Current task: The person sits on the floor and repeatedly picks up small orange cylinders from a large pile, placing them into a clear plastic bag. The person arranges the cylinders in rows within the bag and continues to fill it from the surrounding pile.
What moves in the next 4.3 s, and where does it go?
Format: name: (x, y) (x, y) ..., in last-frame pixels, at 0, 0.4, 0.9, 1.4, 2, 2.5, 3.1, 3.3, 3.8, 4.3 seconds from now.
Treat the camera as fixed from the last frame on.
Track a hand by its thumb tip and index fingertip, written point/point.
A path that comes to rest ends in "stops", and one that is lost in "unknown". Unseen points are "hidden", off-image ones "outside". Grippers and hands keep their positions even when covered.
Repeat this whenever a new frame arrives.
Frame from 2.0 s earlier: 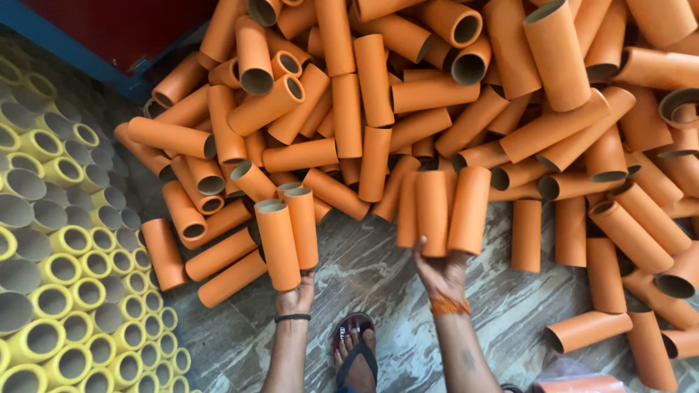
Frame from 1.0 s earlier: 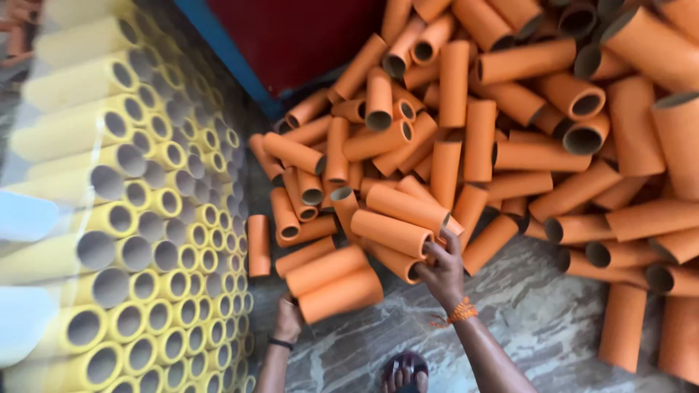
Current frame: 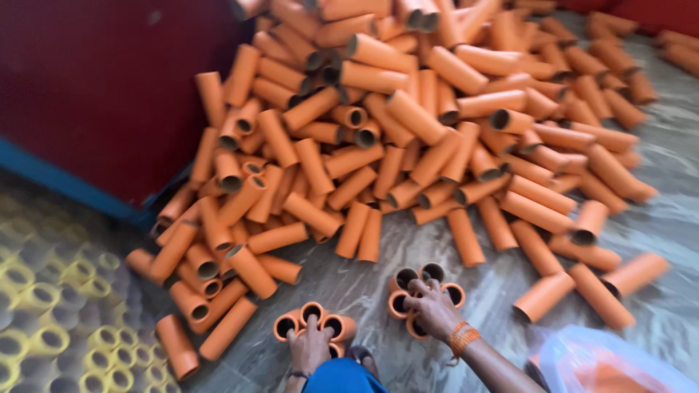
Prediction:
clear plastic bag of tubes: (606, 366) (606, 366) (606, 366) (606, 366) (524, 392) outside outside outside outside outside
bunch of orange tubes: (313, 326) (477, 286) outside outside outside outside hidden hidden hidden hidden
bunch of orange tubes: (424, 297) (604, 334) outside outside outside outside hidden hidden hidden hidden
left hand: (323, 341)/(328, 335) (423, 286)/(431, 275) outside (583, 389)/(605, 371) (627, 349)/(603, 327) outside/(687, 309) (664, 341)/(681, 321) (684, 358)/(674, 332) (621, 368)/(613, 358) (634, 333)/(634, 321)
right hand: (422, 316)/(408, 303) (652, 390)/(650, 361) outside outside outside outside outside outside outside outside

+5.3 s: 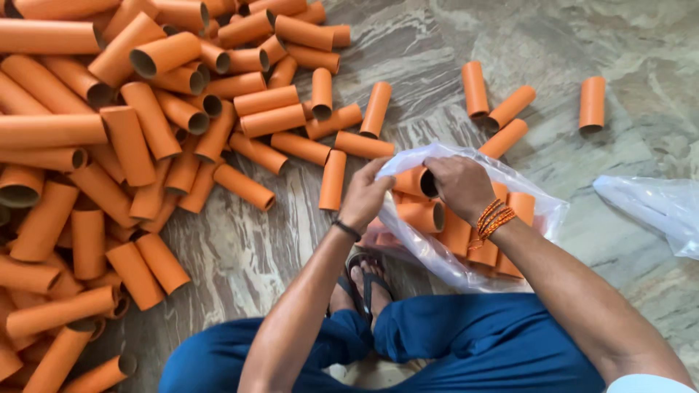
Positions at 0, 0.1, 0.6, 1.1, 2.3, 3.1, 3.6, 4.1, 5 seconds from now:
clear plastic bag of tubes: (459, 218) (456, 212) (452, 207) (444, 213) (458, 224) (451, 191) (448, 188) (452, 195) (452, 188)
orange cardboard tube: (415, 181) (408, 173) (435, 160) (432, 191) hidden hidden hidden hidden hidden
left hand: (392, 176)/(396, 156) (376, 169)/(381, 151) (376, 189)/(370, 178) (356, 183)/(360, 185) (327, 179)/(332, 172) (452, 170)/(460, 156) (513, 227)/(522, 202) (542, 233)/(545, 219) (394, 146)/(371, 128)
right hand: (436, 169)/(427, 159) (438, 169)/(427, 157) (472, 173)/(459, 149) (469, 194)/(455, 171) (622, 269)/(616, 260) (604, 204)/(606, 196) (625, 232)/(627, 208) (611, 230)/(611, 204) (574, 199)/(575, 194)

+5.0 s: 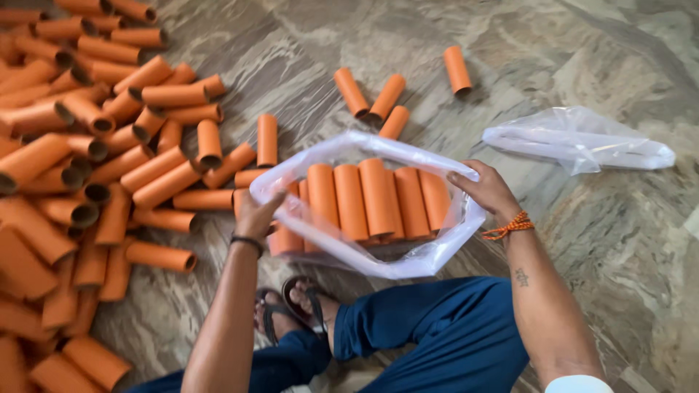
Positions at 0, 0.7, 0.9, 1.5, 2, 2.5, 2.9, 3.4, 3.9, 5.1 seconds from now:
clear plastic bag of tubes: (366, 205) (382, 178) (384, 184) (387, 198) (351, 197) stops
orange cardboard tube: (247, 226) (247, 226) (247, 226) (247, 226) (247, 226) (192, 224) outside outside outside (240, 289)
left hand: (284, 195)/(262, 185) (245, 152)/(247, 153) (268, 166)/(267, 159) (266, 208)/(224, 165) (127, 352)/(103, 346) outside outside outside outside outside
right hand: (458, 181)/(460, 175) (532, 161)/(544, 152) (531, 171)/(544, 160) (469, 174)/(487, 159) (251, 275)/(234, 240) (192, 244)/(192, 241) outside outside outside (251, 321)/(252, 308)

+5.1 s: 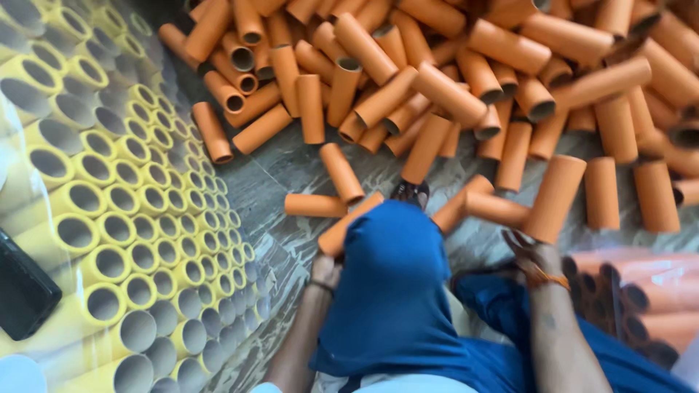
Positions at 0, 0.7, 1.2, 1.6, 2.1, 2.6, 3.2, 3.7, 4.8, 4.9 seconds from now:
bunch of orange tubes: (349, 225) (325, 200) (368, 107) (378, 166) (423, 148) (378, 104) (399, 79) (430, 108) (587, 222) (655, 242)
bunch of orange tubes: hidden (461, 236) (443, 86) (474, 111) (476, 42) (460, 37) (502, 68) (596, 156) (681, 341) outside
left hand: (318, 247)/(320, 240) (303, 200)/(307, 192) (361, 129)/(366, 124) (348, 175)/(353, 166) (402, 140)/(409, 139) (359, 133)/(357, 125) (381, 109)/(379, 102) (389, 122)/(392, 113) (545, 204)/(562, 211) (593, 213)/(615, 221)
right hand: (519, 212)/(523, 207) (481, 231)/(479, 214) (462, 105)/(460, 85) (511, 137)/(497, 126) (502, 71)/(485, 64) (474, 68)/(458, 68) (493, 110)/(510, 95) (604, 189)/(595, 171) (661, 381)/(692, 356) outside

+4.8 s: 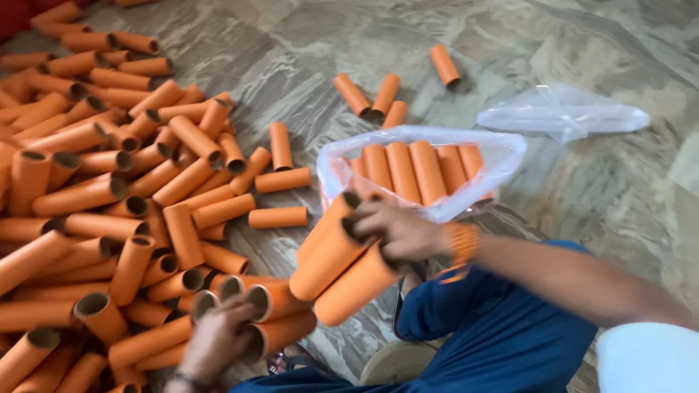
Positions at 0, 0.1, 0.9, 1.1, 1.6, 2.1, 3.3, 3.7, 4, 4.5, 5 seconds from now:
clear plastic bag of tubes: (417, 175) (417, 175) (417, 175) (417, 175) (387, 163) (391, 140) (382, 153) (393, 149) (394, 145) (396, 138) (415, 142)
bunch of orange tubes: (257, 309) (260, 284) (371, 123) (367, 104) (367, 104) (367, 104) hidden hidden hidden hidden hidden
bunch of orange tubes: (341, 262) (379, 237) (445, 120) (439, 107) (439, 107) (439, 107) hidden hidden hidden hidden hidden
left hand: (251, 325)/(258, 309) (248, 306)/(256, 290) (394, 193)/(385, 159) (309, 117)/(297, 103) (330, 107)/(317, 120) (315, 154)/(319, 157) (440, 150)/(441, 128) (482, 150)/(480, 138) (482, 152)/(480, 135) (473, 141)/(476, 127) (341, 134)/(319, 113)
right hand: (385, 252)/(362, 234) (422, 218)/(397, 200) (437, 187)/(451, 159) (501, 129)/(499, 121) (457, 98)/(464, 95) (482, 133)/(481, 125) (497, 118)/(498, 109) (502, 102)/(499, 95) (502, 104)/(500, 93) (499, 98)/(496, 87) (419, 153)/(412, 112)

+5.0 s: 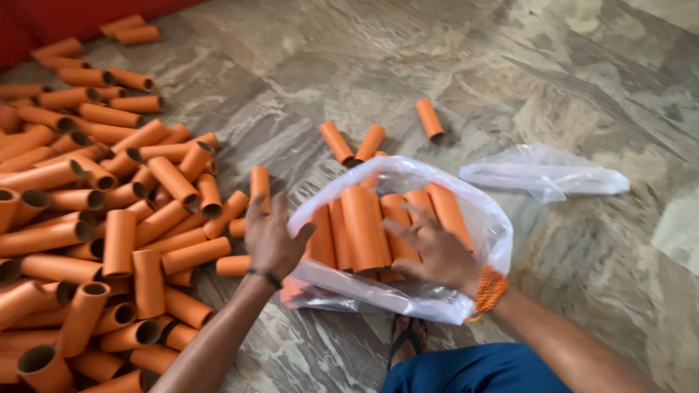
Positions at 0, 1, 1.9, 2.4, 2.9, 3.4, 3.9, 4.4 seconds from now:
clear plastic bag of tubes: (399, 240) (384, 255) (233, 335) stops
bunch of orange tubes: hidden hidden (244, 346) outside outside outside outside outside
left hand: (319, 231)/(296, 207) (292, 228)/(281, 211) outside outside outside outside outside outside
right hand: (401, 261)/(394, 219) (306, 258)/(306, 247) (250, 366)/(250, 361) outside outside outside outside outside

